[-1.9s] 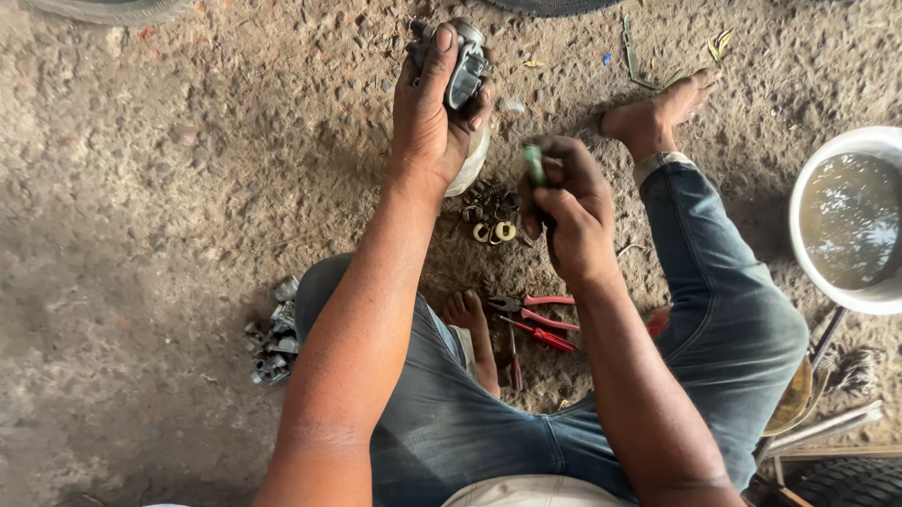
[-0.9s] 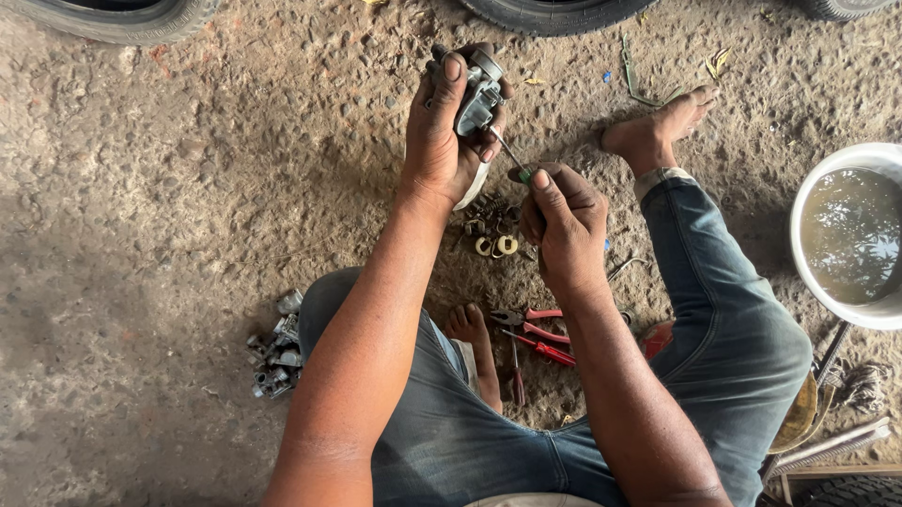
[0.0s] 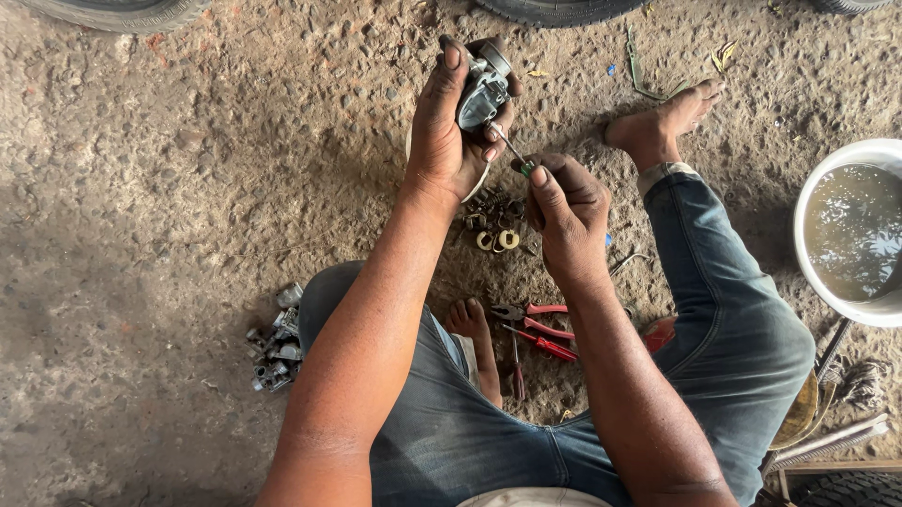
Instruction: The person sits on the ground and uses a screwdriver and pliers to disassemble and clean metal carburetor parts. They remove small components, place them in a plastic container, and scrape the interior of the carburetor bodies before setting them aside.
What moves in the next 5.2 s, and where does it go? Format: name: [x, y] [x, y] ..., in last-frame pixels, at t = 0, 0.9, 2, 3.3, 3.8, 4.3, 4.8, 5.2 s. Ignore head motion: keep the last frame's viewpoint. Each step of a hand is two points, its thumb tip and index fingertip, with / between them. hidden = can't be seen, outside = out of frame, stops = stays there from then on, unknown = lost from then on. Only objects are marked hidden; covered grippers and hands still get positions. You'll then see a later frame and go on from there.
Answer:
grey metal carburetor body: [482, 90] [484, 82] [485, 81] [490, 73] [486, 76] [488, 76] [492, 70] [457, 51]
green-handled screwdriver: [526, 166] [530, 162] [516, 165] [516, 141] [515, 133] hidden hidden hidden
left hand: [447, 55]/[498, 44] [457, 52]/[496, 41] [493, 73]/[494, 52] [517, 69]/[499, 62] [499, 62]/[491, 45] [504, 62]/[499, 49] [513, 68]/[501, 34] [467, 40]/[462, 29]
right hand: [539, 171]/[525, 168] [538, 166]/[529, 161] [523, 166]/[502, 193] [525, 149]/[527, 152] [516, 134]/[549, 145] [505, 131]/[521, 134] [512, 125]/[523, 123] [526, 120]/[545, 131]

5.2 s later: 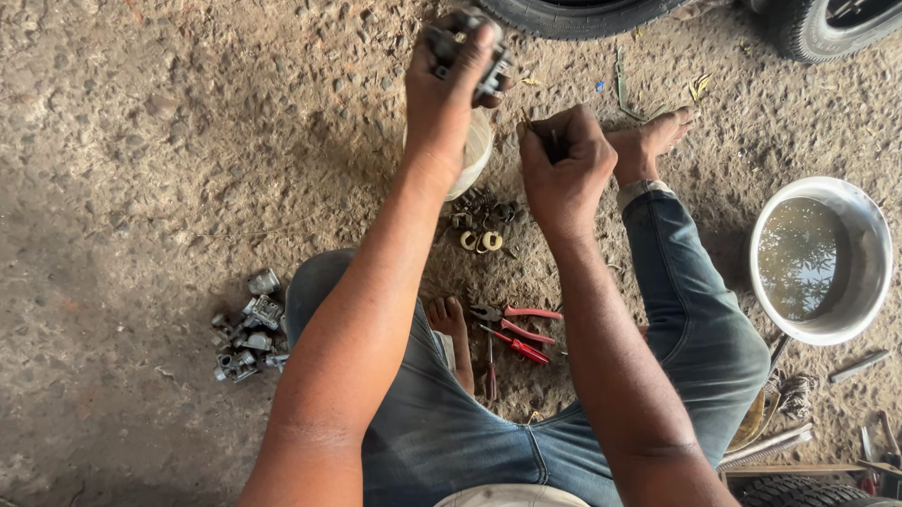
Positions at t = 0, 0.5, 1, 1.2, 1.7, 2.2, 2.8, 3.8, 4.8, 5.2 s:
grey metal carburetor body: [471, 56] [487, 69] [534, 126] [544, 143] [547, 162] [541, 152] [544, 156] [545, 172] stops
left hand: [485, 46]/[476, 36] [443, 36]/[486, 34] [559, 156]/[537, 102] [549, 168]/[536, 137] [556, 140]/[552, 152] [560, 161]/[534, 124] [565, 167]/[538, 119] [565, 178]/[547, 171] [565, 176]/[542, 135] [565, 177]/[545, 136]
right hand: [527, 131]/[545, 144] [490, 223]/[498, 215] [580, 185]/[567, 196] [581, 139]/[560, 165] [597, 150]/[571, 177] [571, 162]/[554, 175] [571, 174]/[559, 172] [569, 181]/[560, 182] [570, 188]/[564, 191] [567, 195]/[562, 192]

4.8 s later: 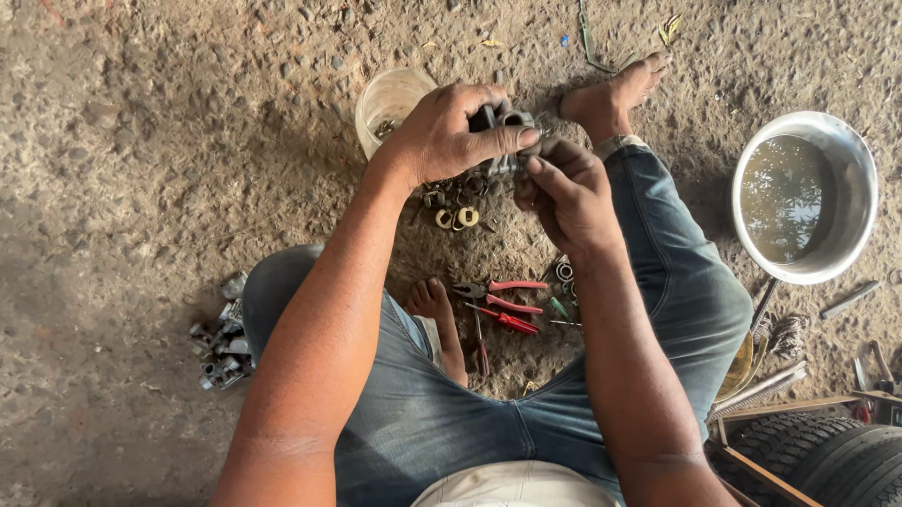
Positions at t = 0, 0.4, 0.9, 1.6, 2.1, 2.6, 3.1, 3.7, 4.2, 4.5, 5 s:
grey metal carburetor body: [503, 138] [502, 141] [496, 132] [462, 119] [487, 151] [487, 145] [486, 139] [486, 179] [481, 182] [482, 188] [488, 155]
small cylindrical metal fitting: hidden hidden [546, 151] [541, 150] [526, 137] [550, 135] [542, 141] [539, 155] [534, 150] [538, 148] hidden
left hand: [527, 145]/[503, 102] [528, 147]/[506, 103] [512, 133]/[501, 133] [470, 68]/[471, 88] [510, 141]/[502, 138] [424, 97]/[423, 99] [507, 154]/[513, 135] [531, 147]/[524, 163] [527, 127]/[522, 160] [527, 127]/[524, 162] [486, 63]/[510, 98]
right hand: [535, 157]/[530, 161] [533, 165]/[528, 161] [551, 160]/[544, 148] [545, 154]/[551, 131] [526, 145]/[534, 126] [559, 146]/[561, 127] [548, 151]/[553, 135] [537, 163]/[539, 145] [539, 167]/[545, 147] [543, 160]/[550, 147] [507, 184]/[505, 180]

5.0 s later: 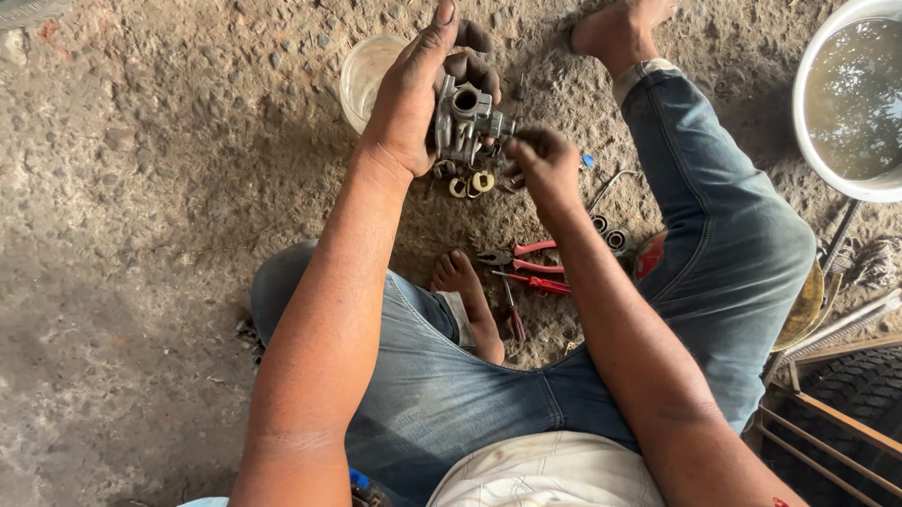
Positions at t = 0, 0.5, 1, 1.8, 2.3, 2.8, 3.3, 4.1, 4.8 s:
grey metal carburetor body: [467, 121] [505, 127] [534, 95] [516, 146] [506, 151] [504, 149] [502, 144] [508, 121] [521, 111]
small screw with spring: hidden hidden hidden hidden [544, 161] [546, 164] [547, 155] [550, 141] [536, 142]
left hand: [440, 17]/[483, 51] [506, 72]/[471, 44] [543, 83]/[530, 56] [532, 101]/[506, 92] [527, 104]/[498, 101] [520, 102]/[496, 100] [511, 91]/[507, 114] [506, 51]/[526, 104] [529, 80]/[537, 88]
right hand: [513, 144]/[511, 139] [508, 155]/[511, 96] [568, 64]/[546, 82] [544, 137]/[530, 166] [543, 159]/[560, 147] [554, 159]/[575, 146] [548, 161]/[557, 149] [563, 149]/[557, 150] [550, 150]/[546, 158]

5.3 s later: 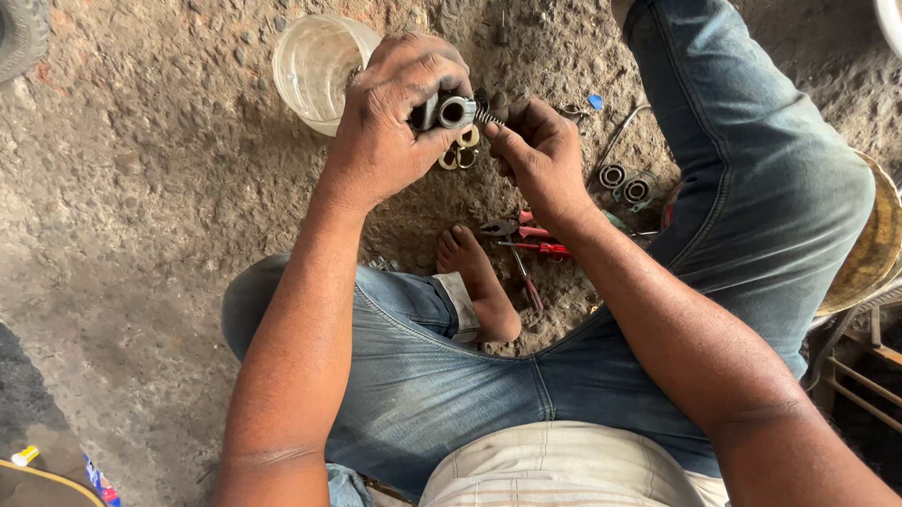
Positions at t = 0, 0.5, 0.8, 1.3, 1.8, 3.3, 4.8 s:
grey metal carburetor body: [445, 110] [366, 77] [371, 79] [379, 82] [353, 83] [351, 88] [445, 130]
left hand: [465, 123]/[455, 91] [364, 31]/[358, 52] [363, 29]/[365, 59] [372, 42]/[378, 57] [295, 25]/[358, 31] [319, 70]/[359, 38] [459, 130]/[462, 88]
right hand: [491, 128]/[495, 132] [719, 10]/[696, 31] [466, 167]/[473, 167] [485, 156]/[487, 149] [481, 122]/[473, 116] [489, 118]/[470, 110] [477, 125]/[479, 100]

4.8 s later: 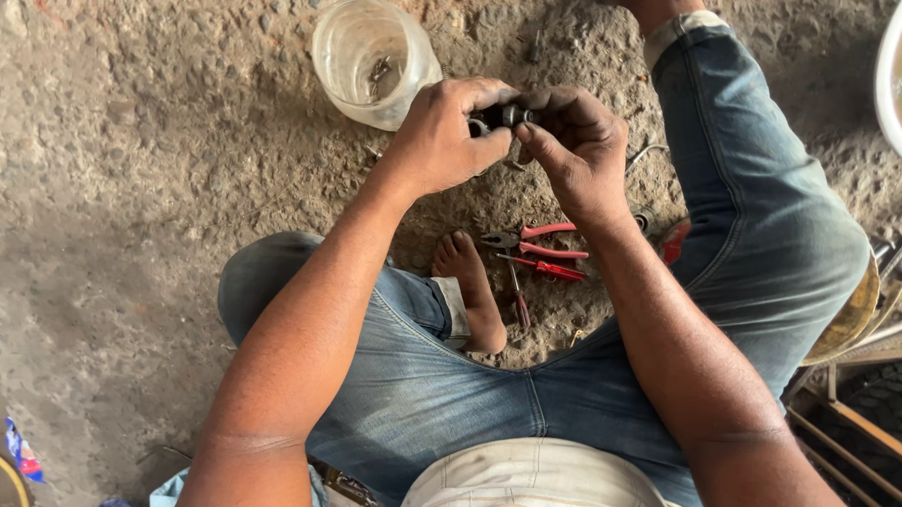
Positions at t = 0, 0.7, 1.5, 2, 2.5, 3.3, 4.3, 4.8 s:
grey metal carburetor body: [486, 130] [509, 145] [487, 170] [465, 112] [461, 103] [453, 88] [442, 130] [405, 138]
red-handled pliers: [527, 241] [527, 241] [527, 241] [521, 233] [515, 202] [515, 144] [495, 163] [521, 127]
small cylindrical metal fitting: [516, 115] [530, 138] hidden hidden hidden [473, 63] [436, 71] [411, 76]
left hand: [501, 132]/[510, 91] [533, 157]/[522, 141] [502, 130]/[518, 134] [456, 73]/[471, 84] unknown
right hand: [525, 129]/[529, 105] [545, 113]/[535, 157] [561, 109]/[555, 135] [526, 236]/[532, 209] [522, 211]/[537, 212] [508, 184]/[513, 152] [529, 219]/[518, 234] [525, 160]/[522, 168]

